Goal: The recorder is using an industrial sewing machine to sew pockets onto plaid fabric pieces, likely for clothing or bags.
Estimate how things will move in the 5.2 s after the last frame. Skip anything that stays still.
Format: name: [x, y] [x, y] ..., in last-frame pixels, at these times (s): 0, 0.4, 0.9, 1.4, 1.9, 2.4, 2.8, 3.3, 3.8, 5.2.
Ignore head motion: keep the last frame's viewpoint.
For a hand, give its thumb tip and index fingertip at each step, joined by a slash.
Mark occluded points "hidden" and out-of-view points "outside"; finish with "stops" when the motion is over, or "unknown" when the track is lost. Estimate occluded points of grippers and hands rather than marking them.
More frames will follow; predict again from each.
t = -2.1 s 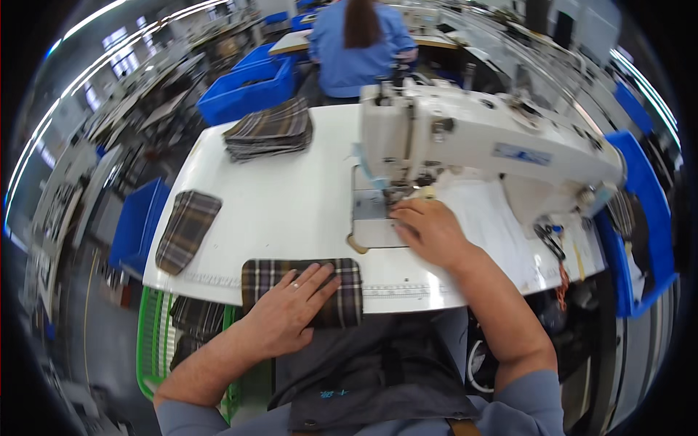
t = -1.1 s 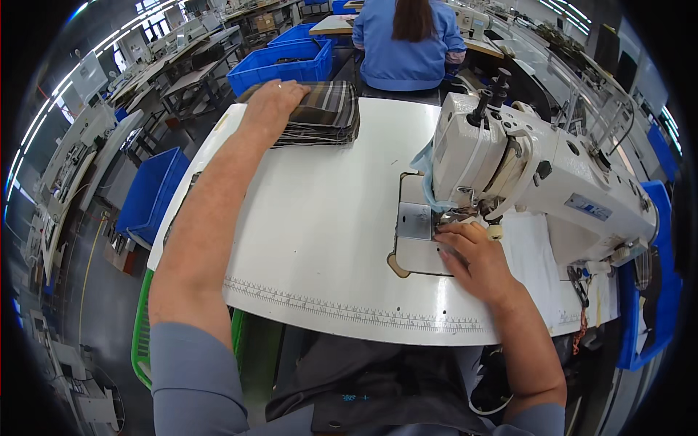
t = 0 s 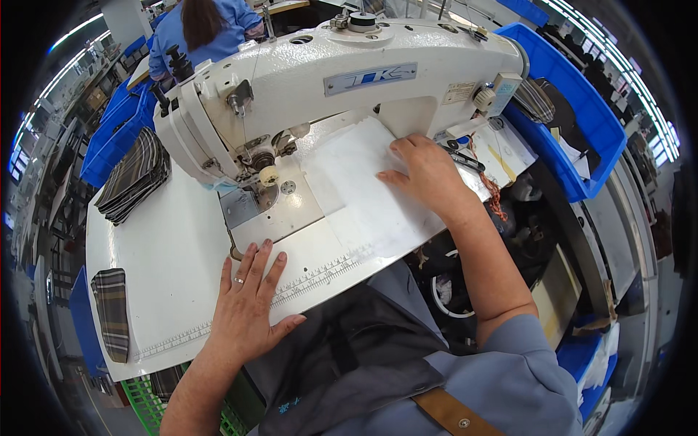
brown plaid fabric piece: [111, 313] [111, 313] [111, 313] [111, 313] [111, 313] [111, 313] [111, 313] [112, 308] [114, 306] [235, 300]
white lining piece: [371, 183] [376, 183] [385, 178] [307, 223] [280, 281] [266, 314] [247, 332] [255, 318] [259, 320] [292, 337]
left hand: [302, 318]/[280, 254] [302, 315]/[279, 253] [299, 312]/[277, 251] [303, 241]/[295, 202] [268, 258]/[275, 196] [246, 321]/[277, 218] [227, 307]/[217, 303] [130, 328]/[123, 322] [135, 322]/[124, 314] [289, 334]/[287, 302]
right hand: [384, 172]/[395, 155] [407, 164]/[413, 160] [415, 155]/[419, 156] [366, 266]/[365, 260] [312, 279]/[316, 252] [296, 311]/[304, 299] [290, 268]/[300, 264] [286, 265]/[272, 232] [282, 272]/[264, 257] [268, 269]/[271, 253]

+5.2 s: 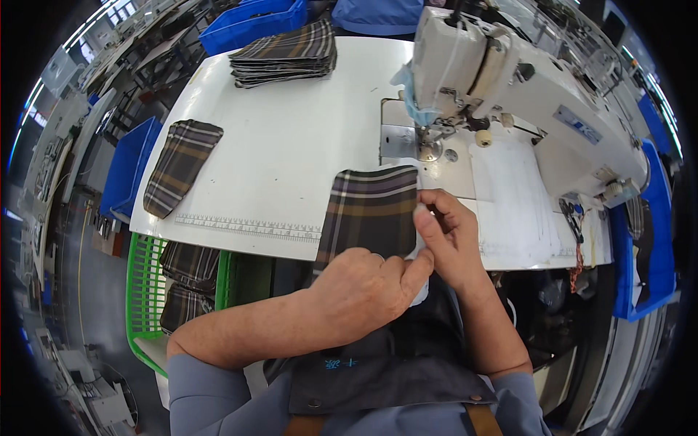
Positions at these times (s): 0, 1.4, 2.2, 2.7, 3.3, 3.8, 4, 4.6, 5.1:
brown plaid fabric piece: [369, 221] [388, 248] [380, 248] [372, 213] [371, 203] [385, 179] [389, 177] [389, 183] [388, 176]
white lining piece: [420, 286] [412, 213] [415, 237] [416, 249] [413, 241] hidden hidden hidden hidden
left hand: [393, 282]/[415, 252] [380, 196]/[363, 193] [382, 175]/[379, 174] [404, 152]/[397, 144] [410, 138]/[408, 119] [397, 251]/[407, 224] [391, 240]/[399, 228] [396, 250]/[401, 245] [396, 248]/[416, 215]
right hand: [409, 212]/[412, 201] [408, 230]/[418, 233] [408, 221]/[411, 213] [429, 192]/[417, 182] [430, 187]/[420, 173] [431, 209]/[430, 194] [428, 251]/[431, 235] [421, 269]/[424, 256] [424, 267]/[425, 252]

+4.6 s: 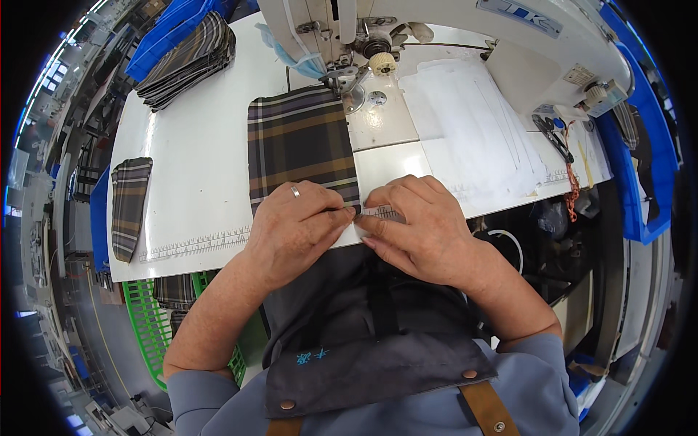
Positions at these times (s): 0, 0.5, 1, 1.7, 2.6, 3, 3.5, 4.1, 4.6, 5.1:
brown plaid fabric piece: [302, 156] [301, 150] [298, 133] [291, 98] [271, 135] [272, 136] [274, 125] [263, 102] [299, 165] [304, 152]
left hand: [341, 224]/[343, 218] [342, 221]/[353, 179] [340, 191]/[350, 146] [334, 150]/[341, 133] [333, 122]/[334, 105] [337, 130]/[332, 97] [328, 166]/[337, 150] [325, 122]/[330, 110] [338, 140]/[333, 110] [355, 215]/[347, 140]
right hand: [375, 239]/[372, 225] [377, 235]/[371, 219] [370, 203]/[371, 192] [366, 147]/[363, 138] [361, 129]/[352, 109] [362, 128]/[352, 109] [362, 139]/[357, 130] [358, 136]/[350, 114] stops

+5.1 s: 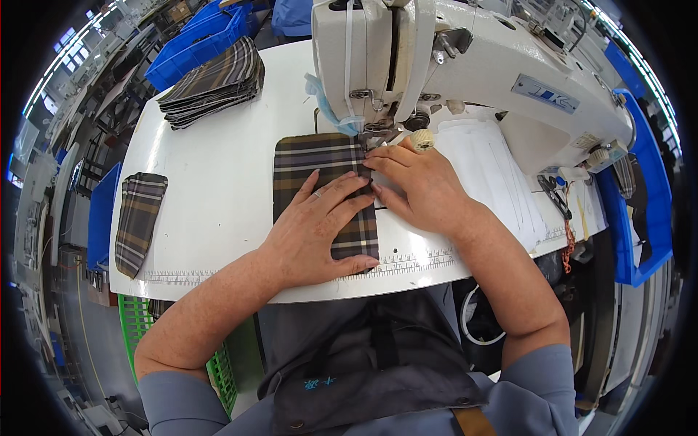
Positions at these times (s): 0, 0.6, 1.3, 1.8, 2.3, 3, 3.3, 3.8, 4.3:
brown plaid fabric piece: [324, 199] [321, 167] [311, 127] [296, 131] [288, 164] [297, 181] [297, 160] [284, 148] [297, 191]
left hand: [368, 264]/[366, 192] [355, 239]/[367, 219] [346, 179]/[357, 167] [348, 169]/[355, 157] [352, 176]/[357, 160] [353, 220]/[359, 184] [347, 198]/[357, 185] [344, 170]/[355, 158] [353, 168]/[350, 141]
right hand: [380, 190]/[375, 165] [382, 189]/[374, 166] [380, 185]/[373, 165] [378, 187]/[373, 160] [378, 185]/[376, 162] [383, 193]/[378, 184] [383, 189]/[377, 177] [378, 189]/[373, 160] [379, 187]/[375, 160]

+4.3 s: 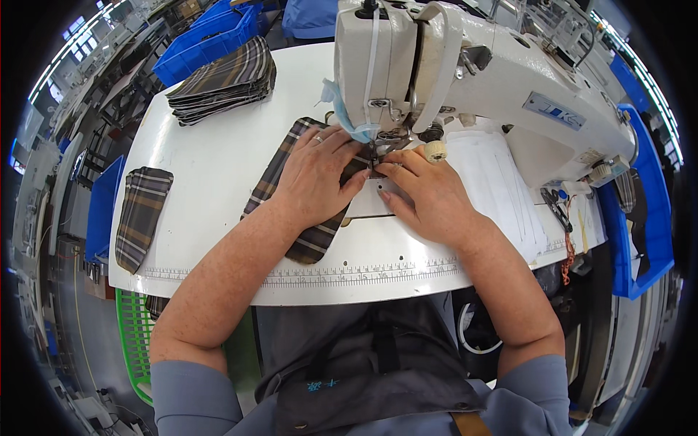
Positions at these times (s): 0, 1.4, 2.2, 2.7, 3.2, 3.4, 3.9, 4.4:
brown plaid fabric piece: [305, 194] [203, 67] [224, 75] [217, 78] stops
white lining piece: hidden hidden hidden [504, 193] [504, 193] [484, 194] [452, 209] [348, 291]
left hand: [361, 174]/[359, 147] [159, 91]/[178, 69] [237, 102]/[222, 79] [283, 164]/[272, 123] [348, 257]/[341, 207] [327, 257]/[323, 209] [151, 231]/[140, 218] [158, 248]/[152, 236]
right hand: [386, 194]/[384, 167] [393, 200]/[383, 177] [402, 202]/[390, 181] [383, 199]/[391, 194] [483, 181]/[496, 173] [478, 181]/[494, 178] [477, 220]/[491, 214] [393, 234]/[397, 220]

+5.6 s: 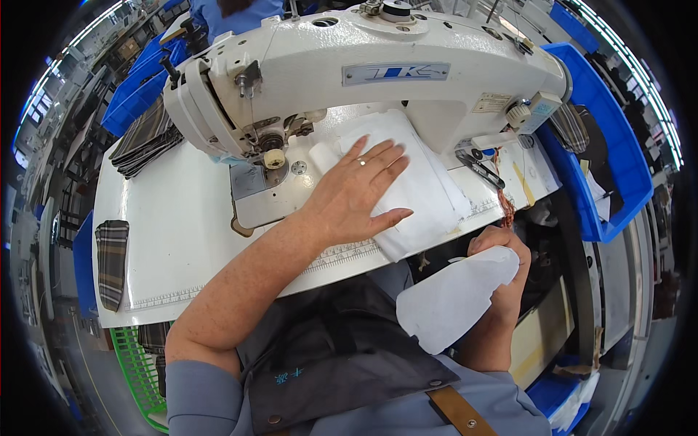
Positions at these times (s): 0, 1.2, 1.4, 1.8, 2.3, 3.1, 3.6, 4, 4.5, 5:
brown plaid fabric piece: [111, 263] [111, 263] [111, 263] [111, 263] [111, 256] [113, 255] [91, 250] [252, 255] [251, 287] [251, 286]
white lining piece: [453, 296] [425, 288] [349, 306] [253, 276] [267, 263] [268, 266] [267, 271] [295, 317] [234, 244] [237, 248]
white lining piece: [406, 207] [389, 175] stops
left hand: [400, 219]/[407, 163] [319, 248]/[328, 228] [239, 231]/[236, 212] [131, 274]/[120, 263] [132, 272]/[125, 267] [131, 279]/[125, 269] [117, 253]/[114, 248] [306, 295]/[303, 272] [251, 244]/[241, 243] [250, 245]/[239, 248]
right hand: [475, 260]/[475, 250] [443, 261]/[441, 253] [376, 275]/[373, 269] [296, 219]/[290, 196] [317, 203]/[315, 200] [319, 206]/[316, 203] [319, 210]/[313, 207] [291, 233]/[300, 232] [285, 258]/[286, 251] [289, 262]/[292, 259]

